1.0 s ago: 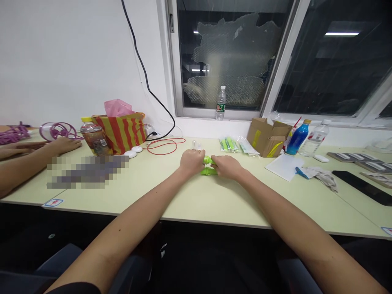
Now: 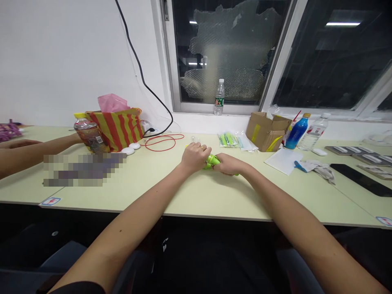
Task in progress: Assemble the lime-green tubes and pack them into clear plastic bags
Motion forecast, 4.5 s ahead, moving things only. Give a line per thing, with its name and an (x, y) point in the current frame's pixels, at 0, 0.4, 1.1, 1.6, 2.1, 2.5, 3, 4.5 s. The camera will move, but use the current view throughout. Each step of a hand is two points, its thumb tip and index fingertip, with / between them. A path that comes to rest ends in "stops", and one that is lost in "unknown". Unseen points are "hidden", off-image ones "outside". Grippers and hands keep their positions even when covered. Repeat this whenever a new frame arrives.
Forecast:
lime-green tube: (217, 163) (213, 158) (216, 164) (214, 159) (213, 157) (214, 155) (215, 155) (220, 152)
left hand: (203, 157)/(206, 156) (200, 158)/(203, 155) (206, 152)/(205, 154) (204, 155)/(206, 154) (203, 158)/(203, 154) (207, 158)/(209, 150) (212, 160)/(209, 156) (208, 146)/(208, 143)
right hand: (214, 171)/(217, 170) (218, 162)/(216, 160) (206, 164)/(212, 165) (209, 165)/(211, 162) (213, 162)/(213, 157) (216, 158)/(211, 151) (217, 157)/(211, 152) (219, 155)/(214, 148)

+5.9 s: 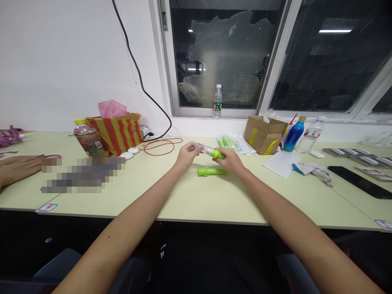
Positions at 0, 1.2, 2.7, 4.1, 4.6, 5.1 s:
clear plastic cap: (202, 149) (191, 147) hidden hidden (191, 147) (191, 147)
left hand: (203, 147)/(201, 147) (191, 152)/(187, 143) (197, 148)/(198, 146) (196, 148)/(196, 144) (191, 154)/(185, 145) (190, 153)/(187, 151)
right hand: (215, 159)/(213, 152) (218, 158)/(217, 153) (220, 157)/(222, 150) (220, 158)/(221, 153) stops

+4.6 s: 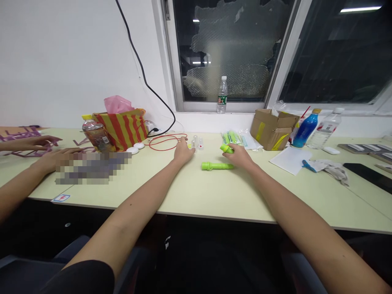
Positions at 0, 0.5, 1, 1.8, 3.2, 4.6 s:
lime-green tube: (228, 149) (228, 150) (228, 151) (225, 152) (220, 154) (223, 154)
left hand: (195, 149)/(189, 140) (194, 148)/(191, 147) (195, 147)/(192, 147) (224, 155)/(224, 146) (215, 145)/(217, 148) (217, 149)/(219, 149)
right hand: (224, 154)/(226, 147) (224, 155)/(225, 150) (223, 155)/(225, 151) (222, 155)/(220, 150) (215, 156)/(220, 158) (218, 156)/(222, 159)

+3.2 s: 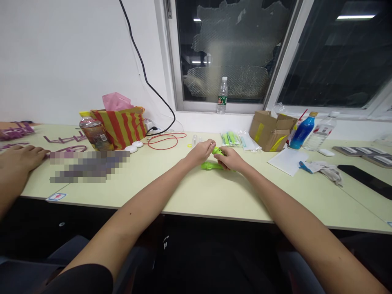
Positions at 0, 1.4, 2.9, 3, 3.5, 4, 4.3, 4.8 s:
left hand: (215, 145)/(216, 148) (217, 149)/(218, 149) (222, 150)/(218, 145) (222, 149)/(218, 146) (217, 147)/(218, 148) (215, 145)/(218, 144) (217, 147)/(222, 144) (211, 143)/(216, 137)

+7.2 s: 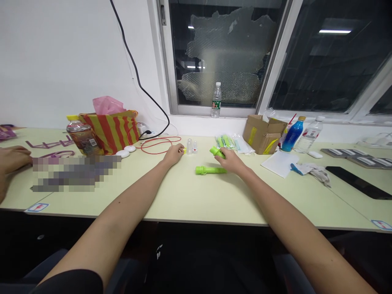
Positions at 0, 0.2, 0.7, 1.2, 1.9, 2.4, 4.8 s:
lime-green tube: (218, 154) (218, 153) (220, 152) (210, 164) (198, 165) stops
left hand: (182, 154)/(185, 150) (183, 153)/(185, 149) (181, 153)/(184, 149) (183, 150)/(187, 150) (209, 160)/(209, 163) (208, 155)/(206, 164) (232, 184)/(238, 171)
right hand: (216, 156)/(222, 158) (216, 157)/(222, 159) (219, 155)/(222, 158) (213, 163)/(210, 159) (215, 166)/(210, 163) (222, 162)/(218, 158) (238, 134)/(238, 137)

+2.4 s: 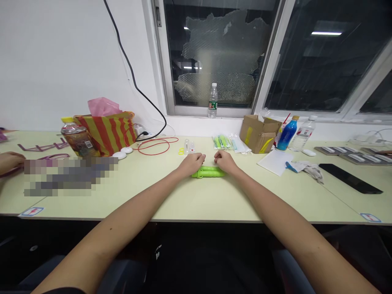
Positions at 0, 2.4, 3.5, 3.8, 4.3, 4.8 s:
left hand: (205, 155)/(204, 164) (229, 183)/(234, 170) (222, 169)/(223, 169) (221, 168)/(221, 170) (217, 163)/(219, 166) (217, 163)/(217, 164)
right hand: (219, 161)/(215, 158) (235, 134)/(234, 137) (224, 139)/(223, 140) (221, 141)/(222, 144) (230, 140)/(229, 143) (233, 136)/(233, 140)

